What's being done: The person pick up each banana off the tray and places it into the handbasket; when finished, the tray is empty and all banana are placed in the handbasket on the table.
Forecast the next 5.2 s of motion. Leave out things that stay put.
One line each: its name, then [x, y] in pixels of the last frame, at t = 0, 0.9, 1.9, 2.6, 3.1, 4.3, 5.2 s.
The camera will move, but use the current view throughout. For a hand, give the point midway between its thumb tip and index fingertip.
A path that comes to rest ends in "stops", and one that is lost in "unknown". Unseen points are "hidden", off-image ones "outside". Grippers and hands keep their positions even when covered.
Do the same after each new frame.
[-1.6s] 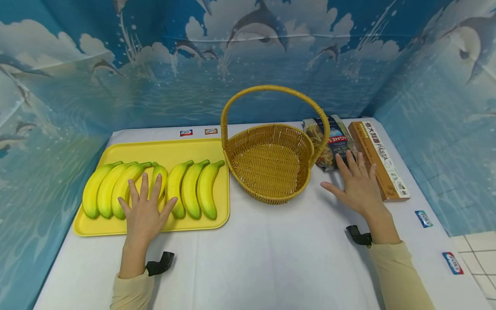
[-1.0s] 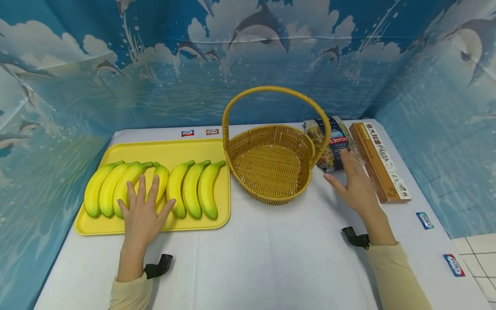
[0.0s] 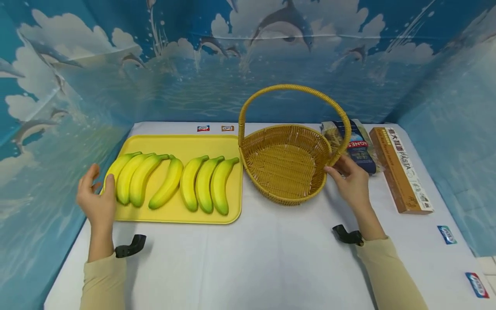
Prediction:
yellow banana: [113, 170] [114, 170] [133, 155] [264, 140] [277, 138] [271, 145] [266, 153]
left hand: [114, 168] [114, 173] [136, 160] [264, 144] [279, 139] [274, 144] [255, 150]

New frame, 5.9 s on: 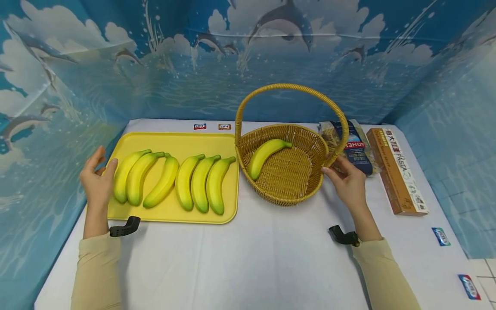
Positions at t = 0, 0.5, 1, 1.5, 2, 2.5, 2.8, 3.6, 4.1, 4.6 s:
yellow banana: [123, 174] [124, 171] [119, 170] [139, 157] [242, 148] [277, 142] [278, 147] [276, 153] [274, 156] [274, 160]
left hand: [117, 151] [126, 164] [122, 168] [145, 156] [245, 151] [285, 141] [287, 145] [286, 152] stops

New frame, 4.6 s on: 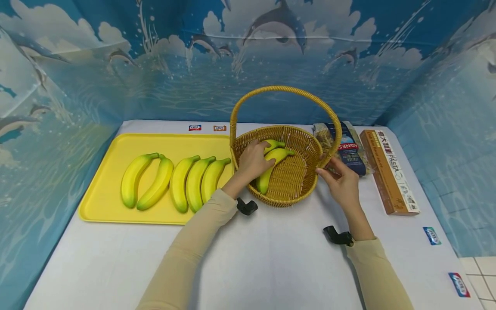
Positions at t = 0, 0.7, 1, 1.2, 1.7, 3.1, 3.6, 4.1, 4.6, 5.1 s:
yellow banana: [131, 177] [131, 177] [131, 177] [131, 177] [132, 175] [248, 151] [282, 154] [284, 159] [285, 164] [285, 164]
left hand: [281, 153] [188, 150] [132, 148] [127, 152] [138, 168] [257, 150] [291, 151] [293, 158] [293, 163] [298, 159]

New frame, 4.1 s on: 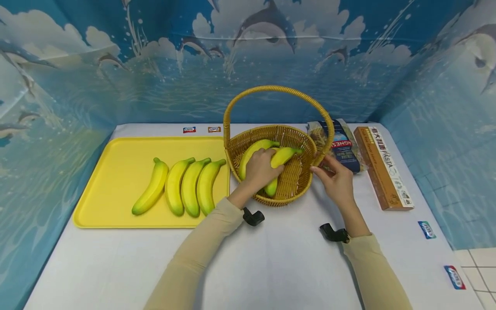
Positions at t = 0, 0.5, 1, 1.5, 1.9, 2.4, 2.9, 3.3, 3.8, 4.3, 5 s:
yellow banana: [279, 158] [280, 164] [279, 164] [276, 171] stops
yellow banana: [154, 189] [154, 189] [154, 189] [154, 189] [154, 189] [154, 189] [154, 187] [154, 180] [196, 161] [278, 157] [294, 166]
left hand: [287, 158] [288, 163] [293, 158] [223, 159] [146, 160] [154, 170] [162, 179] [162, 175] [204, 163] [282, 163] [301, 170]

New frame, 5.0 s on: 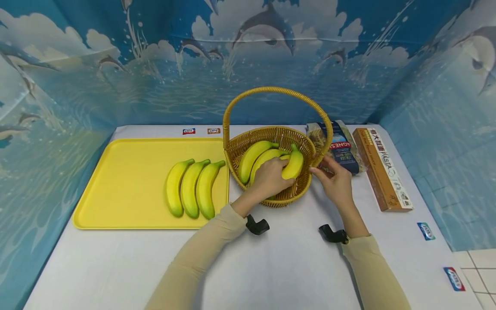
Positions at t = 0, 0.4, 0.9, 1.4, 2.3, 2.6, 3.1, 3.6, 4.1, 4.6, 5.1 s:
yellow banana: [293, 167] [294, 174] [290, 181] stops
yellow banana: [174, 184] [174, 184] [174, 184] [174, 184] [174, 184] [172, 183] [168, 177] [215, 161] [250, 141] [250, 143] [249, 147]
left hand: [300, 171] [302, 176] [294, 172] [192, 157] [177, 171] [181, 175] [176, 170] [227, 154] [260, 138] [261, 141] [260, 143]

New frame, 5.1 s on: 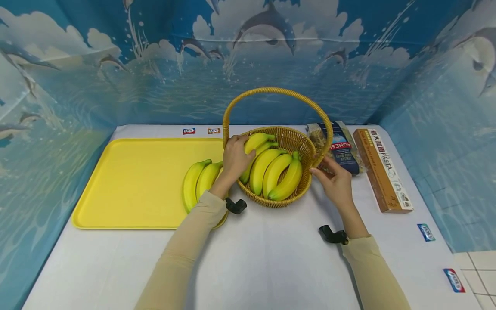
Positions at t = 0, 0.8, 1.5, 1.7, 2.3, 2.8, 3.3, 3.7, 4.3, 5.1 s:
yellow banana: [190, 184] [190, 184] [190, 184] [191, 184] [185, 180] [202, 172] [254, 151] [261, 150] [260, 155] [259, 156]
left hand: [260, 143] [200, 153] [189, 170] [195, 175] [192, 176] [213, 166] [266, 145] [272, 145] [270, 151] [272, 152]

